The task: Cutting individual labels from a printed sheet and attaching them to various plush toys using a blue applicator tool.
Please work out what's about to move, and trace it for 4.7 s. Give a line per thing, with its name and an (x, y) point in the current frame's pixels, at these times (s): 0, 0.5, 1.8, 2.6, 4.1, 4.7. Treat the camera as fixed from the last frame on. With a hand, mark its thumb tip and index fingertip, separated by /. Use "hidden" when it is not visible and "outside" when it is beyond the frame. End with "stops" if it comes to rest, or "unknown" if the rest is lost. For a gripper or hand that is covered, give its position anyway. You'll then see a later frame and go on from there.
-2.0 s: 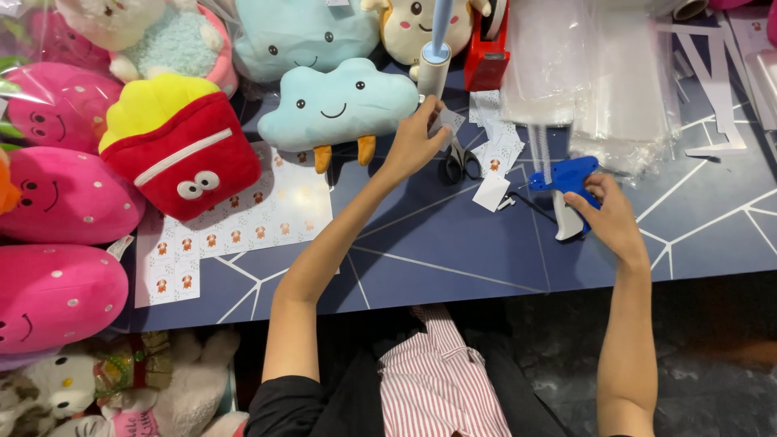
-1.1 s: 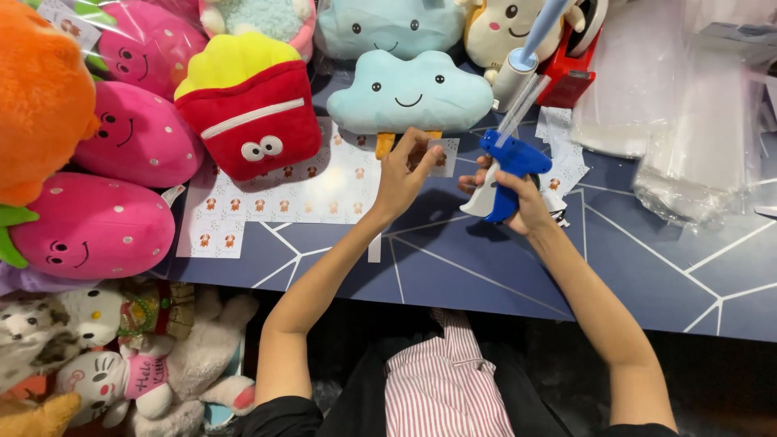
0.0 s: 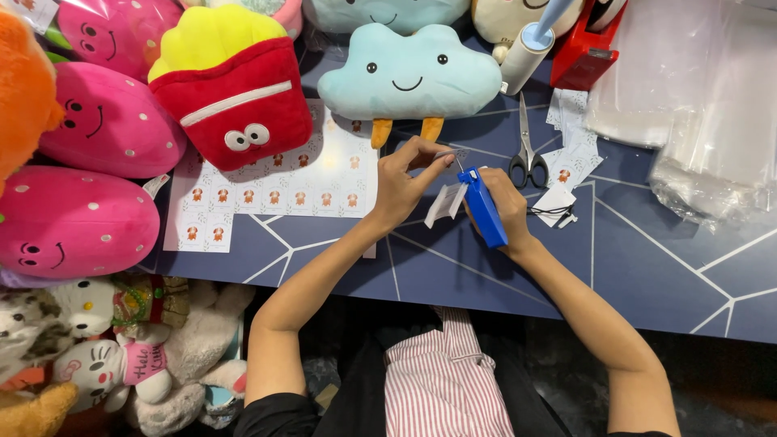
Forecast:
blue tagging gun: (482, 208) (482, 208) (489, 207) (493, 191) (546, 161) (542, 165)
small printed paper label: (453, 158) (454, 158) (462, 165) (463, 155) (518, 127) (515, 130)
light blue cloud plush toy: (408, 74) (408, 74) (408, 74) (408, 74) (411, 86) (408, 111)
left hand: (453, 157)/(449, 154) (451, 160)/(451, 154) (454, 167)/(459, 176) (457, 147)/(461, 144) (456, 71)/(424, 23) (449, 134)/(446, 77)
right hand: (462, 188)/(471, 184) (458, 190)/(470, 184) (462, 187)/(472, 188) (469, 175)/(485, 169) (517, 154)/(509, 151) (512, 160)/(508, 150)

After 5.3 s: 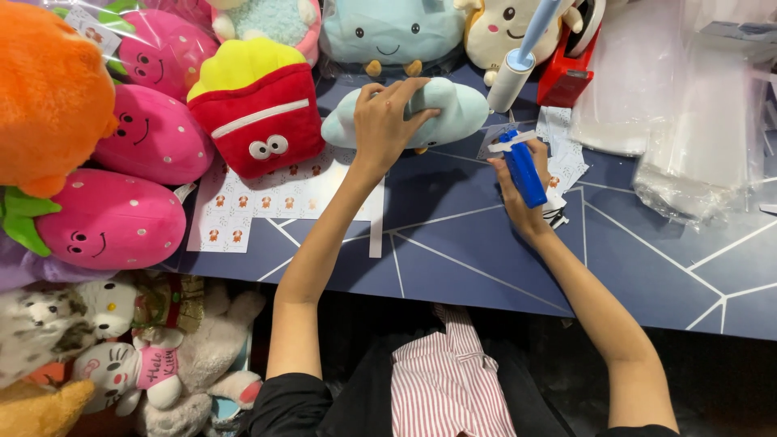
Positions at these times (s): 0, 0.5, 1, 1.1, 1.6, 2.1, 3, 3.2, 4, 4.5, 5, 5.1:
blue tagging gun: (523, 170) (485, 157) (478, 157) (479, 156) (486, 148) (480, 156) (468, 151) (466, 148) (459, 143) (457, 139) (462, 137) (461, 135)
small printed paper label: (498, 140) (462, 123) (449, 122) (452, 119) (461, 100) (441, 118) (438, 112) (436, 106) (429, 99) (425, 98) hidden hidden
left hand: (437, 106)/(425, 84) (436, 110)/(431, 86) (438, 112)/(432, 90) (440, 115)/(435, 88) (441, 102)/(434, 85) (434, 105)/(428, 94) (435, 97)/(432, 88) (435, 98)/(433, 91) stops
right hand: (496, 159)/(515, 142) (468, 139)/(483, 135) (461, 142)/(474, 139) (460, 141)/(473, 136) (464, 135)/(474, 132) (460, 138)/(472, 139) (451, 136)/(465, 139) (449, 133)/(464, 137) (460, 132)/(467, 130) (455, 131)/(463, 127) (461, 117)/(473, 126) (461, 113)/(472, 126)

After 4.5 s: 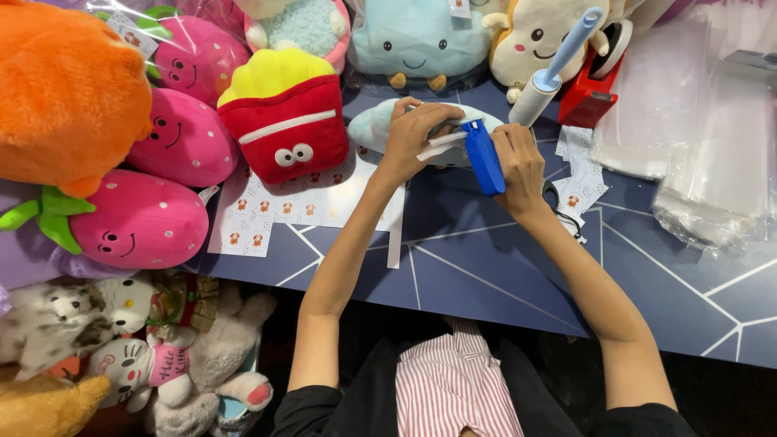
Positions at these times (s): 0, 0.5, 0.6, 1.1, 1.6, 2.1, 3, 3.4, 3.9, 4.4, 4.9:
blue tagging gun: (483, 158) (487, 155) (486, 152) (485, 154) (485, 156) (485, 160) (500, 174) (538, 178) (619, 201) (644, 241) (632, 248)
small printed paper label: (465, 123) hidden hidden hidden hidden hidden (479, 138) stops
left hand: (455, 123)/(464, 115) (457, 124)/(463, 118) (455, 120)/(462, 115) (460, 121)/(467, 115) (457, 120)/(462, 114) (453, 122)/(452, 118) (456, 128)/(456, 119) (458, 106)/(463, 104) (478, 107)/(468, 83) (476, 98)/(461, 81) (470, 98)/(461, 96)
right hand: (482, 149)/(490, 145) (488, 136)/(499, 144) (487, 131)/(497, 144) (488, 130)/(497, 147) (484, 133)/(496, 148) (479, 142)/(494, 154) (482, 168)/(491, 172) (510, 175)/(516, 170) (619, 182)/(624, 180) (638, 221)/(679, 221) (615, 194)/(649, 177)

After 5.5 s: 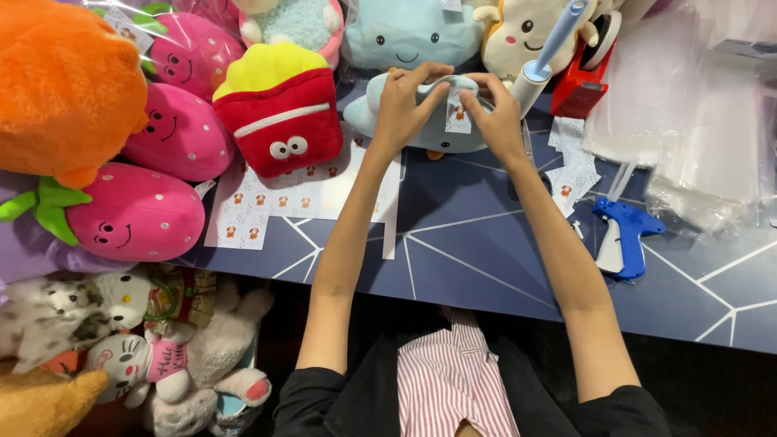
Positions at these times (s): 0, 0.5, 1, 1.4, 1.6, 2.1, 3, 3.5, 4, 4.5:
light blue cloud plush toy: (422, 114) (429, 92) (423, 75) stops
left hand: (449, 83)/(451, 73) (393, 125)/(380, 79) (390, 112)/(373, 74) (384, 110)/(372, 76) (384, 110)/(374, 77) (385, 110)/(373, 77) (384, 110)/(373, 79) (382, 112)/(373, 78) (380, 113)/(373, 79) (388, 113)/(373, 78)
right hand: (462, 91)/(464, 79) (476, 119)/(486, 88) (484, 88)/(481, 57) (428, 118)/(428, 79) (443, 103)/(458, 59) (442, 100)/(457, 58) (420, 138)/(409, 103) (430, 122)/(432, 79) (423, 136)/(419, 97) (441, 135)/(441, 92)

